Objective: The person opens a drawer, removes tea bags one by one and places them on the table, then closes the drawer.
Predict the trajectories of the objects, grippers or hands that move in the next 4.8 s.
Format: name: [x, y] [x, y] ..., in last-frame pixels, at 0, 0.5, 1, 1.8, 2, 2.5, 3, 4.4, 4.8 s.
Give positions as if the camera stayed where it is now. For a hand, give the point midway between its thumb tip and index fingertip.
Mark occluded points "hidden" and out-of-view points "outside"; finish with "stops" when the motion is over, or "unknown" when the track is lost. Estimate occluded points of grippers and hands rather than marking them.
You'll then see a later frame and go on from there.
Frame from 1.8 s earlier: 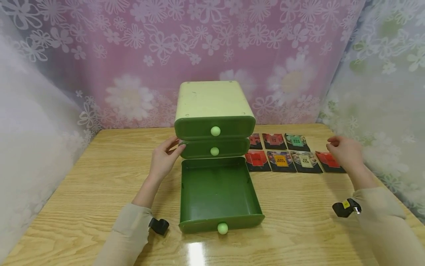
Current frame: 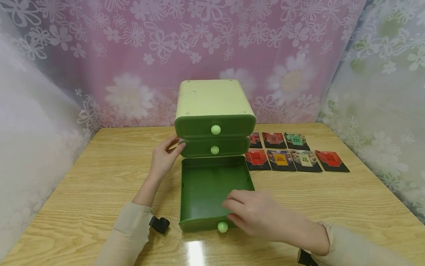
green plastic drawer with round knob: [218, 195] [218, 195] [219, 196] [219, 195] [218, 193] [219, 187] [218, 182] [215, 173] [216, 171]
right hand: [228, 212] [217, 234] [220, 236] [221, 230] [221, 227] [222, 213] [221, 203] [219, 183] [218, 179]

